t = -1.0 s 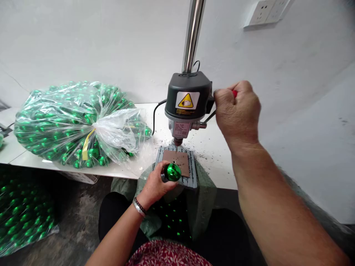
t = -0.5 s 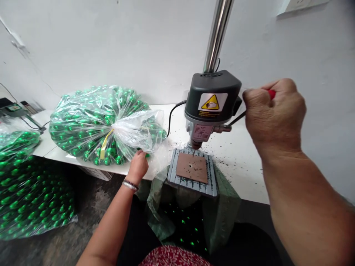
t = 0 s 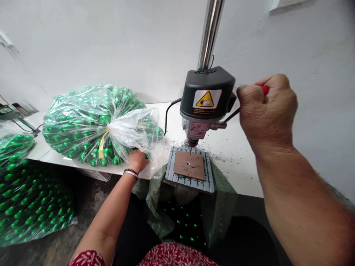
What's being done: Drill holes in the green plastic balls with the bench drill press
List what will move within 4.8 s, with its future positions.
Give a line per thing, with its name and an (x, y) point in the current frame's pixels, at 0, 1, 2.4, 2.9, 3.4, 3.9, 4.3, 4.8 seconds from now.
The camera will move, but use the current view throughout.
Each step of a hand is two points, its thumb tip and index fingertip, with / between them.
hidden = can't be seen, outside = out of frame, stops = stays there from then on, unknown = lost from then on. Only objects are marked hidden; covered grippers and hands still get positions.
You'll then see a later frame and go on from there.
drill press lever with red knob: (264, 90) (260, 90) (263, 94) (264, 114) (255, 133) (255, 142) (250, 147) (261, 108)
shiny green plastic ball: (145, 155) (178, 159) (188, 161) stops
left hand: (146, 160)/(144, 154) (182, 162)/(177, 153) (191, 168)/(189, 152) (192, 168)/(189, 154) (192, 168)/(189, 153) (192, 168)/(188, 153) (193, 169)/(189, 154) (193, 172)/(190, 156)
right hand: (240, 77)/(245, 94) (243, 85)/(250, 93) (244, 83)/(250, 96) (244, 108)/(251, 115) (242, 127)/(236, 127) (238, 126)/(237, 139) (237, 135)/(235, 145) (234, 100)/(244, 114)

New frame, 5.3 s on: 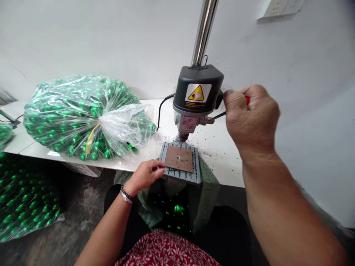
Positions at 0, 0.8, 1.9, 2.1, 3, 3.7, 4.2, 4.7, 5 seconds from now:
drill press lever with red knob: (246, 100) (248, 102) (246, 105) (246, 104) (244, 110) (241, 126) (235, 139) (249, 97) (248, 90)
shiny green plastic ball: hidden (144, 156) (171, 148) (175, 149) (179, 154) (180, 155) (181, 154) (179, 154) (180, 171)
left hand: (162, 170)/(165, 166) (146, 158)/(144, 148) (175, 151)/(171, 141) (178, 152)/(174, 142) (182, 161)/(180, 147) (183, 161)/(179, 148) (183, 161)/(180, 148) (182, 161)/(180, 149) (180, 183)/(182, 161)
right hand: (226, 91)/(234, 103) (229, 94)/(235, 105) (229, 93)/(232, 107) (228, 93)/(231, 106) (228, 98)/(230, 110) (226, 114)/(231, 124) (222, 128)/(226, 133) (227, 92)/(233, 105) (227, 86)/(236, 97)

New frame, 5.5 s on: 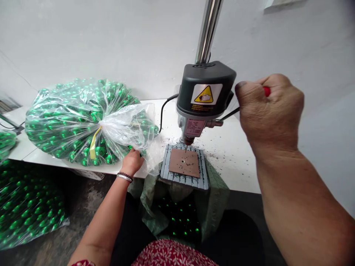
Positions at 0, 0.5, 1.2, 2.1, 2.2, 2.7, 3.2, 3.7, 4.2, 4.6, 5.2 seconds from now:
drill press lever with red knob: (266, 91) (267, 92) (264, 91) (266, 92) (266, 92) (265, 91) (264, 91) (265, 92) (263, 114) (259, 132) (250, 147)
shiny green plastic ball: (141, 154) (148, 168) (177, 155) (183, 158) (181, 156) (179, 152) (181, 154) (183, 158) stops
left hand: (139, 156)/(141, 154) (145, 171)/(148, 160) (179, 162)/(176, 147) (185, 163)/(184, 152) (183, 160)/(181, 151) (181, 154)/(180, 148) (183, 155)/(181, 148) (185, 164)/(185, 151) (185, 165)/(184, 151) stops
right hand: (237, 85)/(248, 97) (241, 75)/(245, 98) (242, 80)/(252, 98) (241, 80)/(253, 98) (241, 80)/(253, 98) (241, 81)/(256, 96) (240, 81)/(256, 97) (240, 82)/(253, 98) (240, 103)/(244, 114) (237, 120)/(242, 128) (231, 135)/(236, 140)

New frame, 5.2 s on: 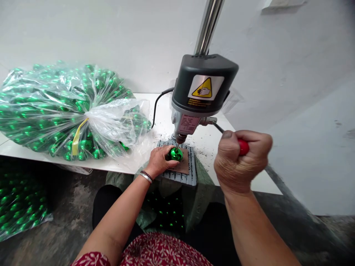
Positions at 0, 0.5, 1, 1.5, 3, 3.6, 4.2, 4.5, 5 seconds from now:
drill press lever with red knob: (242, 147) (230, 157) (264, 96) (264, 97) (263, 98) (262, 103) (259, 115) (258, 114) (256, 114)
shiny green plastic ball: (176, 154) (176, 155) (176, 165) hidden hidden hidden hidden hidden hidden
left hand: (177, 162)/(175, 148) (177, 162)/(175, 147) (176, 176)/(177, 157) (125, 148)/(127, 145) (174, 157)/(173, 149) (177, 162)/(174, 147) (177, 157)/(174, 154) (176, 153)/(173, 153) (178, 157)/(171, 157)
right hand: (224, 133)/(228, 139) (217, 146)/(220, 150) (238, 84)/(243, 97) (237, 85)/(243, 98) (238, 83)/(245, 100) (238, 88)/(241, 104) (237, 100)/(239, 111) (236, 98)/(241, 111) (234, 98)/(242, 111)

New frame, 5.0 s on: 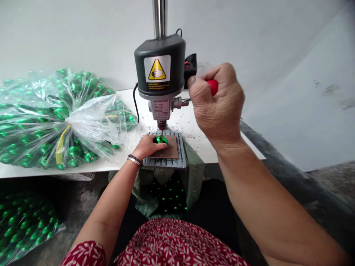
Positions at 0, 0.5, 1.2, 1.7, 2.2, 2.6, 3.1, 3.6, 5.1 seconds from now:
drill press lever with red knob: (211, 87) (212, 88) (208, 112) (205, 123) (215, 71) (215, 71) (216, 77) (214, 79) (208, 46)
shiny green plastic ball: (161, 141) (164, 143) (164, 143) (165, 142) (164, 147) (163, 206) hidden hidden hidden
shiny green plastic ball: hidden hidden hidden hidden hidden hidden (129, 149) (139, 149) (156, 142)
left hand: (166, 145)/(160, 146) (168, 148)/(165, 143) (168, 149)/(165, 143) (168, 149)/(164, 144) (167, 154)/(163, 145) (124, 152)/(129, 150) (131, 156)/(131, 144) (132, 147)/(138, 138) (160, 144)/(154, 135)
right hand: (189, 76)/(200, 88) (189, 80)/(199, 91) (191, 101)/(199, 109) (189, 116)/(195, 120) (191, 65)/(200, 78) (188, 59)/(200, 77) (192, 68)/(201, 80) (191, 69)/(200, 83) (189, 38)/(206, 50)

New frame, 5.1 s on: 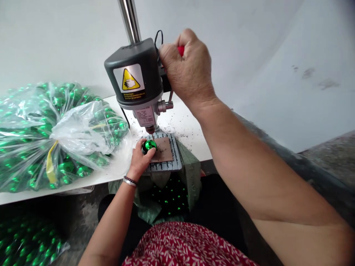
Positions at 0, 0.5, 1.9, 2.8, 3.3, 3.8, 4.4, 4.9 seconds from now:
drill press lever with red knob: (181, 51) (181, 50) (191, 77) (192, 112) (191, 123) (191, 99) (191, 69) (189, 71)
shiny green plastic ball: (149, 147) (150, 147) (158, 148) (158, 147) (158, 147) (157, 147) (164, 217) hidden
left hand: (153, 148)/(147, 140) (153, 147)/(150, 142) (163, 153)/(159, 143) (163, 153)/(159, 143) unknown
right hand: (161, 44)/(179, 55) (163, 44)/(179, 55) (171, 69)/(182, 78) (176, 105)/(181, 108) (177, 117)/(181, 118) (173, 93)/(180, 100) (170, 63)/(179, 72) (167, 64)/(178, 74)

